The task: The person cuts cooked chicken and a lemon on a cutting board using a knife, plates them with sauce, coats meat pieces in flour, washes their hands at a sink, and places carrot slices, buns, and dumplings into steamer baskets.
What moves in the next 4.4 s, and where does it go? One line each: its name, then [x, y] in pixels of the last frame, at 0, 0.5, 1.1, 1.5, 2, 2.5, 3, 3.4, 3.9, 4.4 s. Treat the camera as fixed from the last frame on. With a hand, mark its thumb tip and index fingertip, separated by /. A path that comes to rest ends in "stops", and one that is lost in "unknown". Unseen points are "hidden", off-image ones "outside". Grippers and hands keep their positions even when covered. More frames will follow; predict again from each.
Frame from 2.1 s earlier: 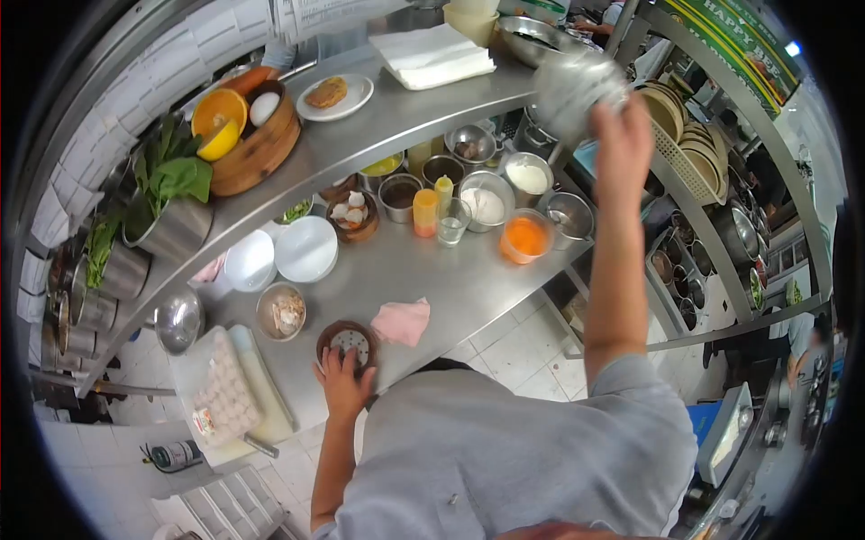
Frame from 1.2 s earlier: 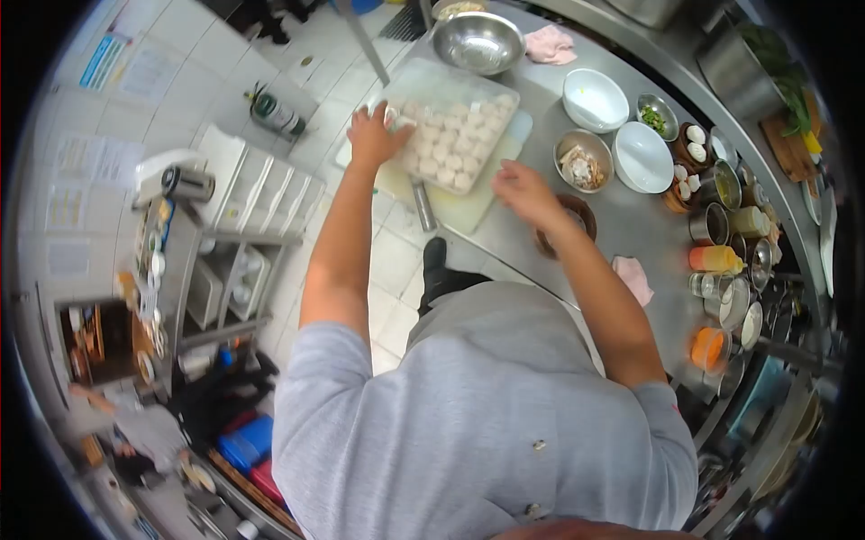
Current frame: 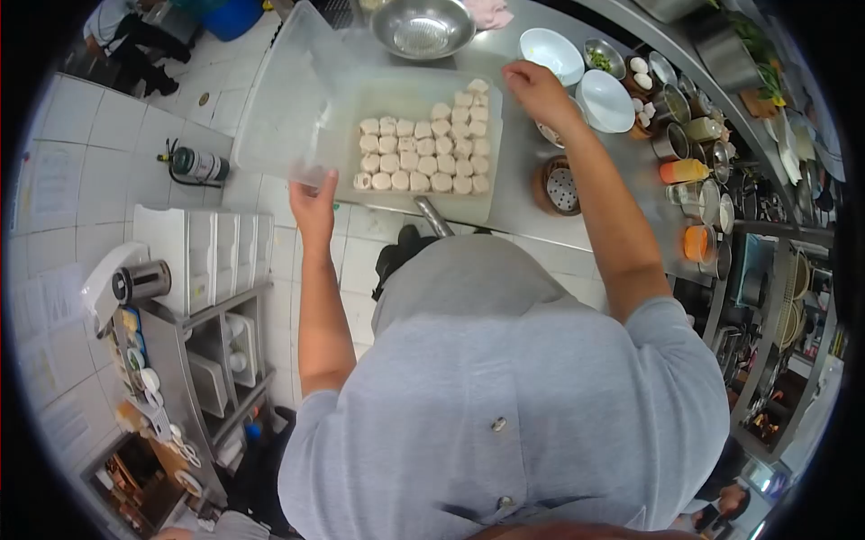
pale dumpling: [441, 111] [447, 90] [454, 68] [608, 162] [565, 177] stops
pale dumpling: [461, 115] hidden hidden hidden hidden [452, 94] [480, 111] [507, 129] [601, 196] [585, 177]
pale dumpling: [464, 99] [464, 99] [464, 99] [464, 99] [464, 99] [464, 99] [464, 99] [464, 99] [456, 93] [448, 87]
left hand: [323, 173]/[303, 164] [405, 117]/[404, 99] [435, 104]/[441, 89] [465, 105]/[479, 94] [469, 109]/[461, 96] [447, 105]/[449, 89] [429, 80]/[433, 68] [496, 114]/[506, 112] [471, 94]/[489, 84] [454, 93]/[457, 82]
right hand: [504, 80]/[499, 75] [449, 116]/[431, 118] [458, 69]/[450, 60] [615, 156]/[606, 152] [565, 184]/[572, 167] [490, 117]/[489, 106] [486, 112]/[486, 105] [506, 138]/[509, 113] [598, 200]/[605, 188] [587, 185]/[589, 166]

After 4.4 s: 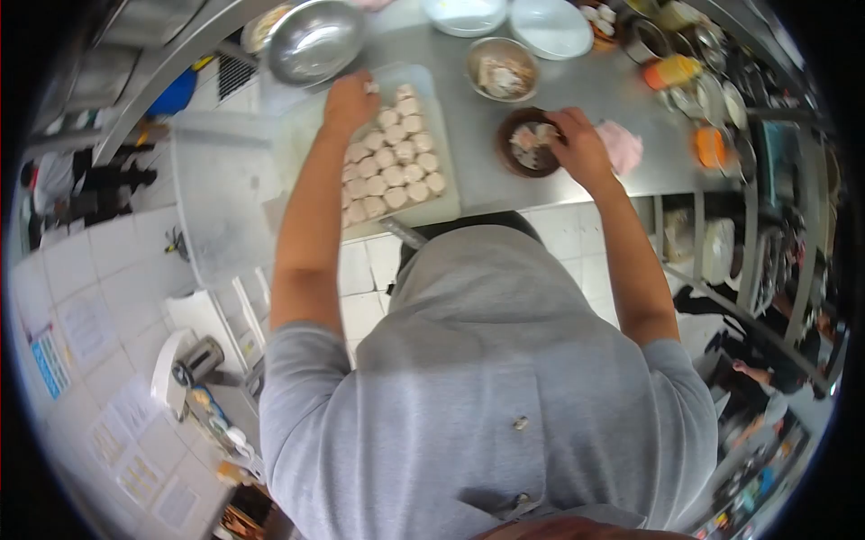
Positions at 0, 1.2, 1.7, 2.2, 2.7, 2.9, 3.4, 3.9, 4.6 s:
small brown steamer basket: [531, 143] [531, 143] [531, 143] [531, 143] [531, 143] [531, 143] [531, 143] [537, 144] [588, 103]
pink cloth: [619, 146] [619, 146] [619, 146] [619, 146] [619, 146] [619, 146] [619, 146] [625, 143] [662, 161]
pale dumpling: [523, 138] [523, 138] [523, 138] [523, 138] hidden hidden hidden [530, 133] [584, 92]
pale dumpling: [546, 132] [547, 134] [547, 134] [547, 134] [547, 134] [548, 134] [552, 134] [556, 133] [621, 94]
pale dumpling: [370, 88] [548, 156] [548, 157] hidden hidden hidden hidden [553, 156] [608, 116]
pale dumpling: [404, 92] [396, 94] [377, 94] [358, 95] [459, 133] [495, 113] [535, 153] [531, 154] [589, 115]
left hand: [372, 97]/[372, 83] [396, 104]/[396, 84] [414, 101]/[404, 90] [363, 83]/[368, 81] [436, 96]/[477, 106] [463, 65]/[520, 81] [519, 147]/[531, 131] [502, 162]/[513, 142] [576, 135]/[575, 110]
right hand: [553, 139]/[547, 116] [548, 158]/[557, 141] [557, 163]/[564, 151] [511, 175]/[514, 161] [465, 148]/[459, 105] [499, 135]/[496, 94] [544, 165]/[547, 144] [591, 157]/[595, 140] [645, 175]/[646, 168]

